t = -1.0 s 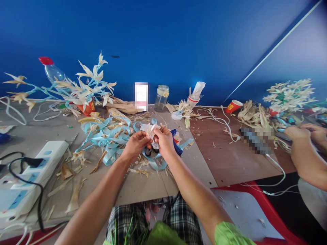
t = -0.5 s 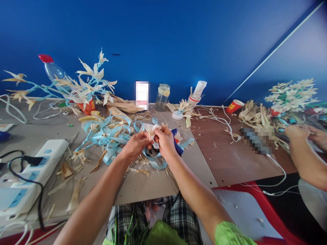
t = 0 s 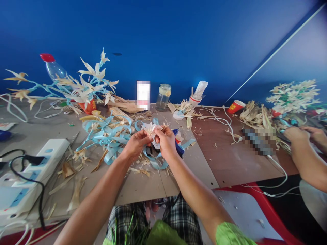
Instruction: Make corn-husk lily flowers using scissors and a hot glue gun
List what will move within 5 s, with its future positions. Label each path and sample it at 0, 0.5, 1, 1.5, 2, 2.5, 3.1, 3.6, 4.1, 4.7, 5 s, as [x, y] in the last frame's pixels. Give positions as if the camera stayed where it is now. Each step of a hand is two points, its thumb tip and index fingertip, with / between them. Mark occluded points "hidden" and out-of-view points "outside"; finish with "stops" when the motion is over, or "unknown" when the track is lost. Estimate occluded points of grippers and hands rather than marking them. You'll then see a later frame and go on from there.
small corn-husk lily flower: [150, 131] [148, 129] [143, 126] [138, 123] [138, 123] [137, 124] [133, 123] [129, 122] [131, 123] [142, 126] [143, 126]
flat pale corn-husk piece: hidden hidden hidden hidden hidden [165, 128] [156, 126] [155, 123] [153, 119] [149, 133] [150, 132]
left hand: [154, 138]/[151, 138] [153, 135]/[148, 137] [151, 133]/[147, 135] [145, 129]/[139, 132] [144, 129]/[139, 132] [144, 130]/[138, 132] [138, 127]/[134, 130] [135, 127]/[131, 130] [136, 127]/[133, 130] [148, 133]/[142, 134] [147, 133]/[142, 134]
right hand: [155, 129]/[158, 131] [156, 128]/[158, 132] [157, 128]/[158, 130] [161, 126]/[161, 128] [160, 134]/[161, 130] [166, 130]/[166, 132] [155, 128]/[153, 124] [149, 131]/[147, 130] [157, 116]/[158, 116] [152, 129]/[153, 125] [153, 129]/[154, 126]

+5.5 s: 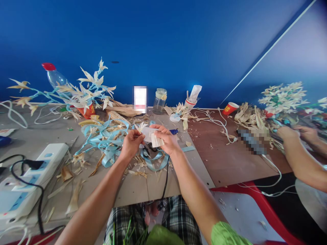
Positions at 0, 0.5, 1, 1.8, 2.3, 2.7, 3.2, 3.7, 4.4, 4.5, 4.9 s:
flat pale corn-husk piece: [156, 140] [147, 152] [149, 154] [158, 138] [153, 136] [153, 135] [150, 139] [147, 140] [149, 136] [148, 136] [142, 134]
right hand: [154, 132]/[151, 128] [138, 146]/[142, 148] [139, 147]/[142, 147] [155, 131]/[155, 132] [154, 131]/[153, 126] [155, 131]/[153, 126] [152, 133]/[150, 128] [149, 137]/[147, 129] [152, 131]/[151, 130] [153, 131]/[152, 129] [171, 122]/[170, 126]

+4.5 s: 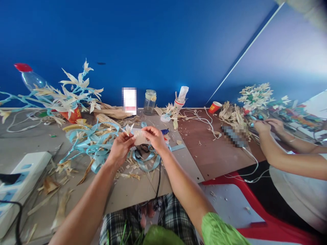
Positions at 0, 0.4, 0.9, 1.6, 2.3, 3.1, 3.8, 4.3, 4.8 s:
small corn-husk lily flower: [129, 130] [125, 129] [123, 129] [122, 129] [121, 128] [124, 128] [133, 130] [131, 130] [120, 127]
flat pale corn-husk piece: [139, 137] [133, 136] [133, 137] [131, 136] [130, 135] [133, 135] [138, 135] [138, 135] [128, 132]
black-handled scissors: [141, 150] [141, 150] [141, 150] hidden hidden [149, 132] [145, 133] stops
left hand: [137, 138]/[132, 136] [132, 136]/[128, 135] [131, 136]/[126, 135] [129, 134]/[125, 135] [129, 135]/[124, 135] [131, 135]/[127, 135] [136, 136]/[134, 137] [137, 136]/[132, 139] [128, 132]/[125, 135]
right hand: [144, 132]/[143, 131] [161, 123]/[160, 127] [164, 134]/[165, 135] [138, 150]/[140, 146] [139, 152]/[138, 149] [145, 131]/[146, 127] [138, 137]/[140, 132] stops

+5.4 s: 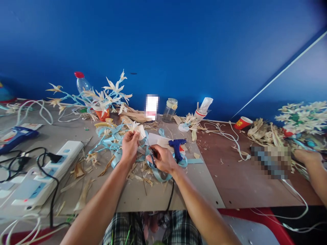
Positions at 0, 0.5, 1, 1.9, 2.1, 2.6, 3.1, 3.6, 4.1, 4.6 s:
small corn-husk lily flower: [133, 127] [138, 129] [140, 130] [139, 129] [139, 129] [139, 130] [141, 130] [142, 131] [153, 137] [150, 134]
black-handled scissors: [152, 152] [150, 153] [150, 152] [150, 150] [149, 149] [149, 150] [150, 148] [151, 148] [166, 140] [174, 139]
left hand: [140, 131]/[137, 135] [143, 132]/[140, 138] [145, 134]/[141, 139] [144, 133]/[141, 137] [144, 133]/[140, 137] [144, 134]/[140, 136] [147, 135]/[143, 139] [147, 135]/[144, 138] [154, 140]/[152, 144] [153, 138]/[153, 143]
right hand: [147, 157]/[148, 151] [148, 157]/[147, 153] [148, 155]/[147, 151] [147, 154]/[146, 150] [147, 154]/[146, 150] [147, 155]/[145, 150] [146, 153]/[146, 150] [146, 153]/[146, 149] [160, 141]/[162, 135] [168, 139]/[171, 135]

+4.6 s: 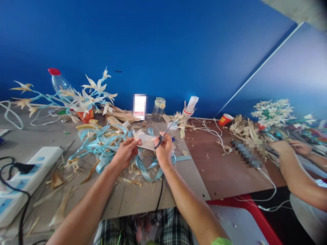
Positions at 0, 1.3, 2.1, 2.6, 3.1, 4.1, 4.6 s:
small corn-husk lily flower: [137, 135] [123, 128] [122, 128] [123, 128] [122, 128] [121, 129] [135, 133]
black-handled scissors: [162, 138] [145, 147] [144, 149] [144, 149] [143, 151] [151, 145] [151, 143]
left hand: [141, 138]/[141, 144] [131, 135]/[128, 135] [131, 134]/[128, 135] [131, 134]/[128, 135] [128, 133]/[125, 136] [127, 133]/[126, 136] [139, 139]/[137, 141]
right hand: [156, 139]/[160, 134] [139, 153]/[141, 148] [139, 156]/[141, 152] [139, 156]/[141, 153] [138, 159]/[140, 154] [143, 148]/[145, 143] [143, 146]/[147, 140]

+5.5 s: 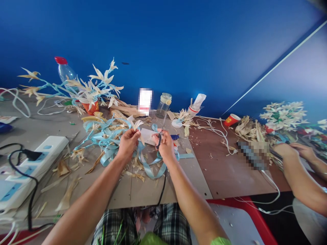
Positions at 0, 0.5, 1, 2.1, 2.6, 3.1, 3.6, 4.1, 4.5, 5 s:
small corn-husk lily flower: [137, 126] [142, 128] [139, 129] [141, 130] [140, 130] [137, 128] [136, 126] [135, 125] [137, 126] [146, 130]
black-handled scissors: [160, 135] [158, 136] [154, 141] [148, 142] [149, 141] [154, 138] [146, 148] stops
left hand: [141, 132]/[139, 133] [146, 136]/[144, 136] [145, 134]/[140, 137] [146, 135]/[142, 136] [145, 135]/[141, 136] [142, 132]/[137, 137] [140, 132]/[137, 133] [140, 132]/[138, 133] [136, 129]/[141, 132] [145, 137]/[147, 137]
right hand: [154, 136]/[158, 130] [151, 139]/[155, 133] [148, 141]/[150, 135] [143, 144]/[143, 140] [143, 144]/[144, 140] [150, 141]/[156, 133] [148, 145]/[149, 139] [150, 128]/[144, 133] [149, 131]/[150, 134] [151, 132]/[149, 134]

